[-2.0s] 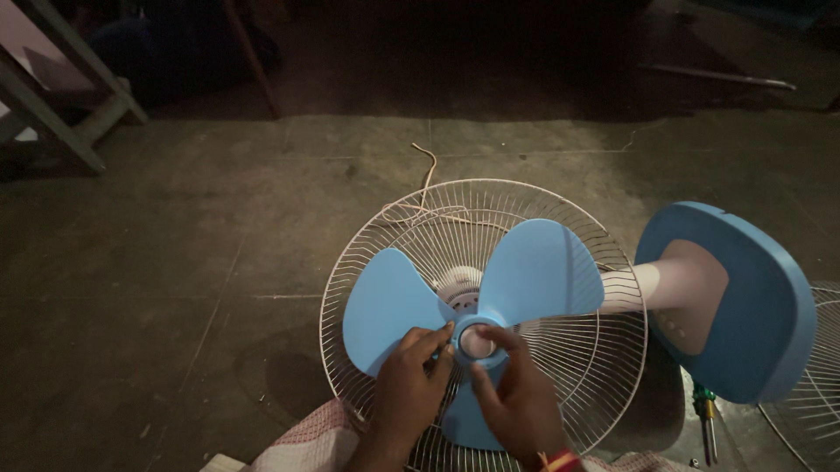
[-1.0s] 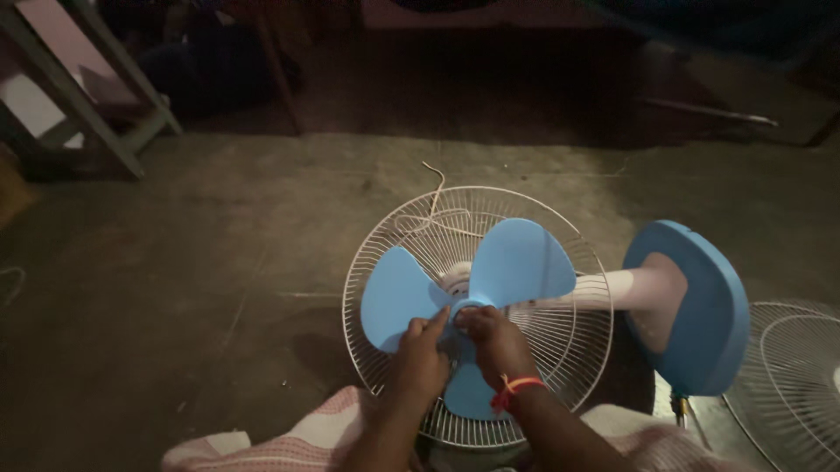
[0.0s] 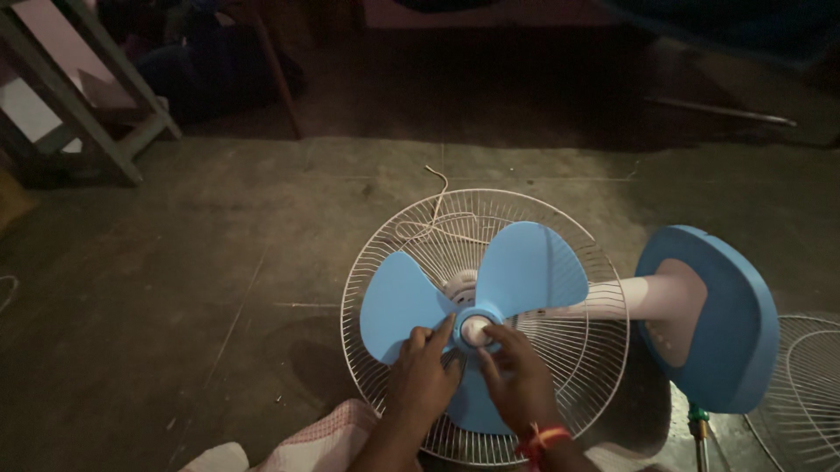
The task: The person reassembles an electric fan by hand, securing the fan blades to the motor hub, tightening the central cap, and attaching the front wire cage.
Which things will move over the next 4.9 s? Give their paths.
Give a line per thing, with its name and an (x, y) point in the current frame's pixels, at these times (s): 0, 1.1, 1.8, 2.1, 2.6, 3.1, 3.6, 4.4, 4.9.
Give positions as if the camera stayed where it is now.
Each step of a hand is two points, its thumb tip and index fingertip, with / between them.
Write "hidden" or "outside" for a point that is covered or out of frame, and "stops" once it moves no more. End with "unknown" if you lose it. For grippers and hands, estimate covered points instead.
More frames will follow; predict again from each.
right hand: (482, 359)/(486, 327) (478, 355)/(483, 326) (478, 340)/(488, 329) (468, 347)/(471, 329) (471, 336)/(487, 331) (463, 342)/(467, 329) (475, 333)/(483, 332) (466, 328)/(484, 329) (468, 348)/(468, 334)

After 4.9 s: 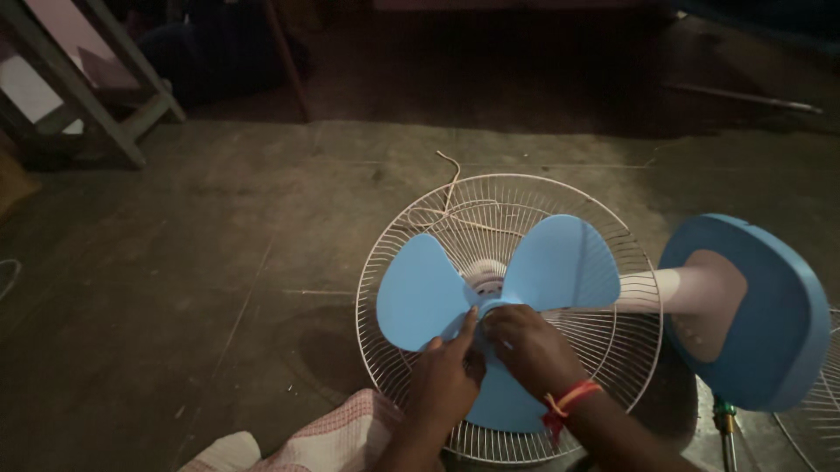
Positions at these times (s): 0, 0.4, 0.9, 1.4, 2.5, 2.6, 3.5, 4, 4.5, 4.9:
right hand: (489, 345)/(488, 330) (489, 328)/(497, 320) (491, 331)/(499, 324) (490, 339)/(489, 323) (489, 336)/(497, 326) (486, 334)/(502, 321) (489, 346)/(490, 328) (490, 327)/(508, 325) (496, 341)/(497, 326) (486, 331)/(510, 327)

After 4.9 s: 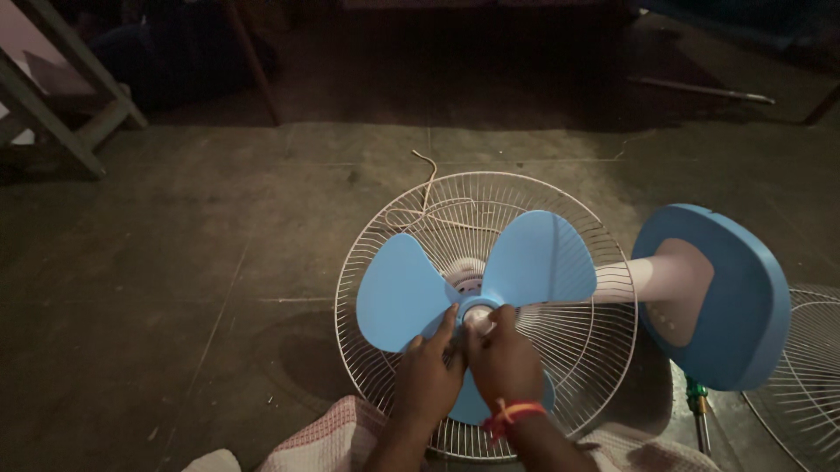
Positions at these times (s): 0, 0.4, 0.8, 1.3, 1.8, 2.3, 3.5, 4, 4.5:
left hand: (465, 349)/(454, 304) (466, 352)/(454, 305) (464, 352)/(454, 304) (455, 350)/(454, 304) (463, 361)/(455, 302) (462, 365)/(452, 318) (455, 362)/(460, 348) (457, 363)/(463, 346) (466, 366)/(466, 349)
right hand: (468, 326)/(491, 320) (466, 332)/(480, 323) (477, 321)/(490, 312) (496, 309)/(473, 331) (488, 315)/(480, 323) (477, 312)/(480, 331) (487, 316)/(477, 325) (481, 323)/(471, 338) (487, 359)/(495, 352)

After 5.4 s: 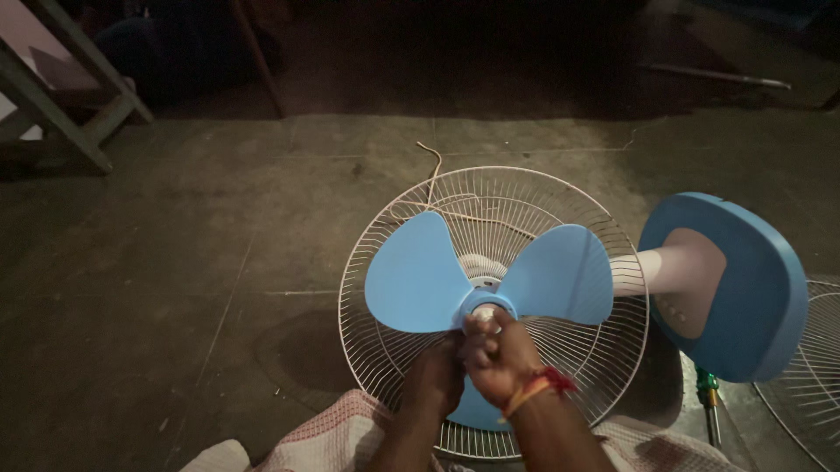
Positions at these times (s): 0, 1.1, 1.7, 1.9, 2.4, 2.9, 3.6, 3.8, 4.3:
left hand: (461, 359)/(467, 341) (470, 361)/(471, 341) (463, 357)/(467, 351) (465, 356)/(468, 360) (466, 349)/(474, 342) (464, 357)/(471, 346) stops
right hand: (496, 311)/(483, 319) (492, 335)/(495, 330) (495, 311)/(472, 330) (500, 309)/(485, 320) (485, 312)/(477, 318) (482, 310)/(471, 336) (481, 315)/(480, 342) (488, 308)/(473, 323) (487, 307)/(483, 322)

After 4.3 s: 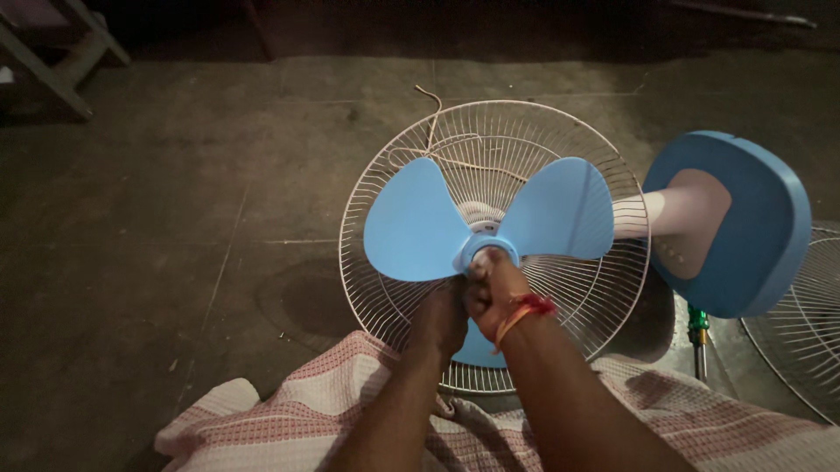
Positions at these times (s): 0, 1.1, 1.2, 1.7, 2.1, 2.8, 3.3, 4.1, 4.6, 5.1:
left hand: (463, 295)/(469, 286) (518, 357)/(493, 328) (528, 390)/(511, 359) (511, 372)/(509, 353) (432, 237)/(410, 224) (441, 255)/(419, 226) (451, 279)/(428, 226) (421, 228)/(371, 212) (423, 234)/(383, 206) (395, 228)/(360, 212)
right hand: (489, 249)/(485, 263) (566, 164)/(541, 201) (475, 175)/(465, 197) (556, 239)/(559, 239) (584, 174)/(551, 183) (480, 299)/(474, 269) (487, 276)/(478, 258) (468, 189)/(464, 179) (535, 265)/(523, 279) (531, 183)/(518, 177)

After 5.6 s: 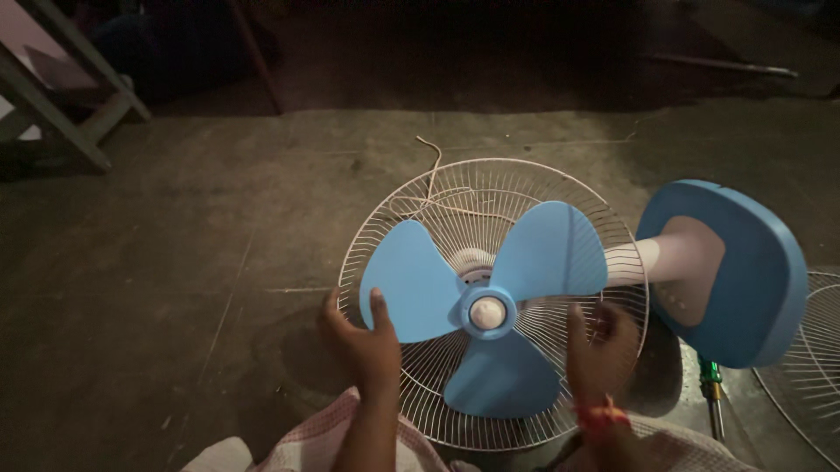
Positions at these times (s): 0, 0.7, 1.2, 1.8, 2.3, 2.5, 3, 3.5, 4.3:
left hand: (379, 286)/(335, 285) (368, 299)/(372, 304) (368, 301)/(370, 302) (374, 308)/(361, 309) (328, 296)/(274, 296) (371, 282)/(337, 278) (351, 290)/(326, 296) (423, 301)/(397, 285) (460, 334)/(428, 280)
right hand: (574, 301)/(598, 298) (524, 342)/(530, 349) (470, 328)/(467, 313) (580, 275)/(562, 301) (410, 414)/(421, 400) (420, 388)/(424, 382) (602, 241)/(563, 254) (483, 319)/(475, 310) (488, 327)/(487, 323)

